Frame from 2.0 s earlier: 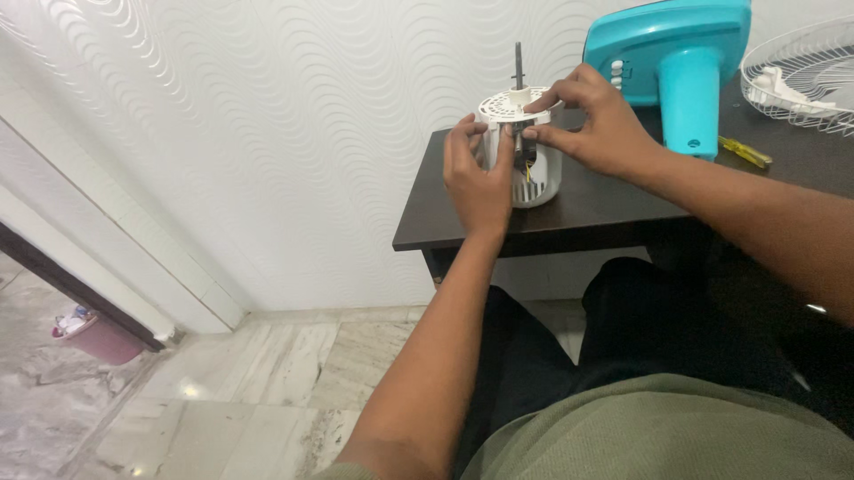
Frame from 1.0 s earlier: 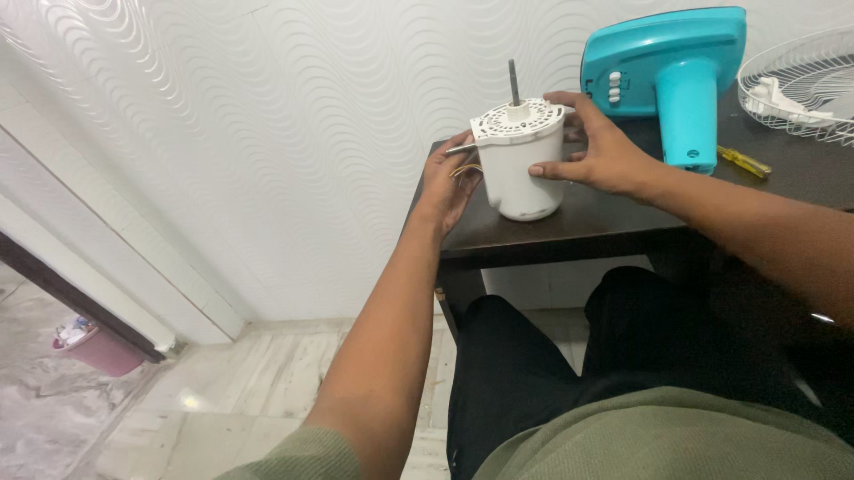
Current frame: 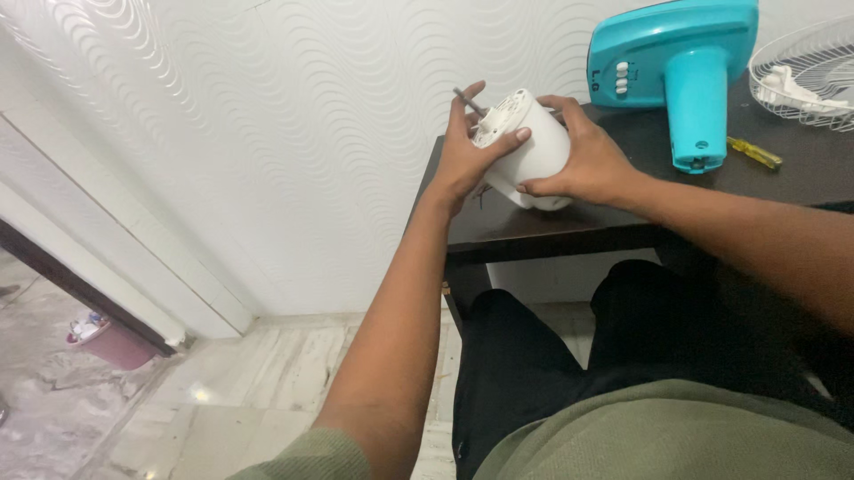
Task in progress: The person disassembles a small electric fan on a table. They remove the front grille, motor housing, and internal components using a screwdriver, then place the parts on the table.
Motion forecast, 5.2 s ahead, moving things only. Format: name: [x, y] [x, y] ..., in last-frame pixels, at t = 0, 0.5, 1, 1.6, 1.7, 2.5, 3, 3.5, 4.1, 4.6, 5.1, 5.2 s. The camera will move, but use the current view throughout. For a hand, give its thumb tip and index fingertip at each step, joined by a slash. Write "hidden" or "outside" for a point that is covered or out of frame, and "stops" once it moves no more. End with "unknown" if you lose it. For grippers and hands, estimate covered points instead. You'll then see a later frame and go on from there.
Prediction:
white fan motor housing: [527, 149] [539, 155] [542, 150] [556, 149] [555, 149] [552, 149] [545, 149] stops
left hand: [526, 136]/[480, 85] [517, 133]/[470, 112] [479, 141]/[488, 149] [519, 164]/[493, 156] [514, 161]/[487, 151] [506, 147]/[507, 172] [512, 146]/[504, 167] [524, 157]/[505, 154] [539, 166]/[523, 158] [537, 168]/[491, 149] [543, 175]/[492, 157] [543, 175]/[492, 156]
right hand: [526, 193]/[545, 100] [545, 190]/[574, 100] [568, 152]/[597, 125] [601, 109]/[588, 122] [603, 110]/[588, 118] [558, 167]/[585, 112] [554, 160]/[554, 131] [543, 154]/[547, 141] [550, 158]/[550, 151] [558, 161]/[554, 149] stops

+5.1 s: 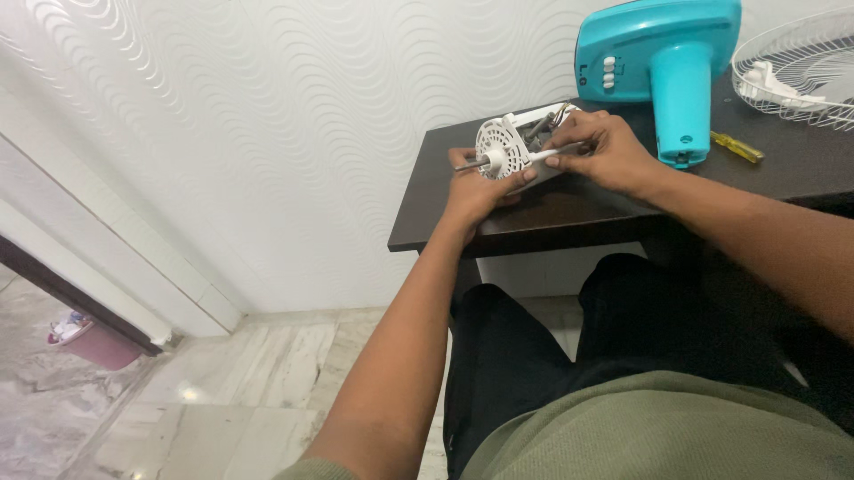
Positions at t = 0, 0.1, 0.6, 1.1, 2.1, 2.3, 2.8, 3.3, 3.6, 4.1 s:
white fan motor housing: [531, 145] [531, 144] [535, 146] [534, 146] [540, 145] [539, 145] [537, 147] [526, 134] [517, 143] [520, 127]
left hand: [533, 172]/[483, 153] [533, 172]/[483, 153] [529, 163]/[491, 157] [531, 163]/[489, 159] [533, 188]/[488, 148] [535, 190]/[488, 145] [541, 193]/[491, 144] [542, 194]/[490, 136] [544, 187]/[481, 120] [542, 158]/[491, 111]
right hand: [549, 168]/[545, 156] [548, 163]/[544, 152] [554, 148]/[551, 143] [546, 152]/[540, 138] [592, 121]/[583, 124] [542, 120]/[560, 83] [541, 146]/[560, 98] [567, 103]/[552, 121] [560, 108]/[544, 123] [615, 63]/[617, 69]

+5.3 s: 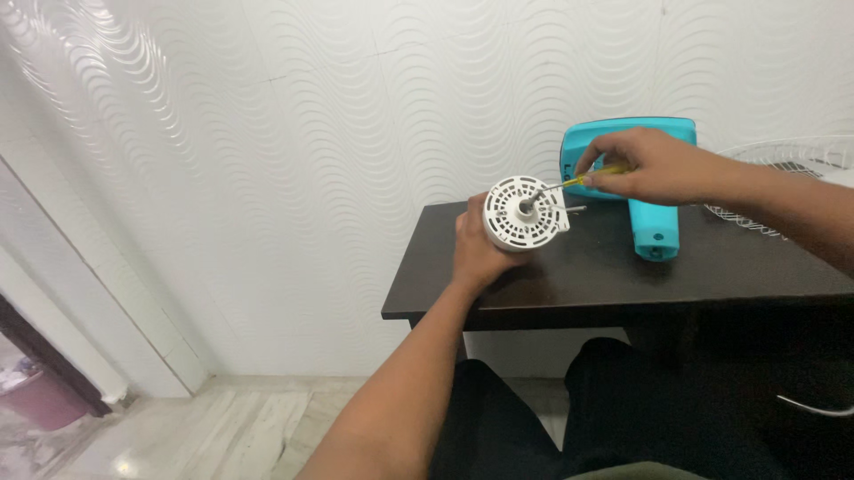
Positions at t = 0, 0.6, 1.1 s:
white fan motor housing: [522, 216] [537, 238] [538, 238]
yellow screwdriver: [582, 180] [581, 209] [607, 218]
left hand: [534, 252]/[494, 194] [540, 266]/[519, 203] [539, 267]/[518, 203]
right hand: [584, 185]/[586, 174] [582, 212]/[577, 203] [588, 229]/[595, 221]

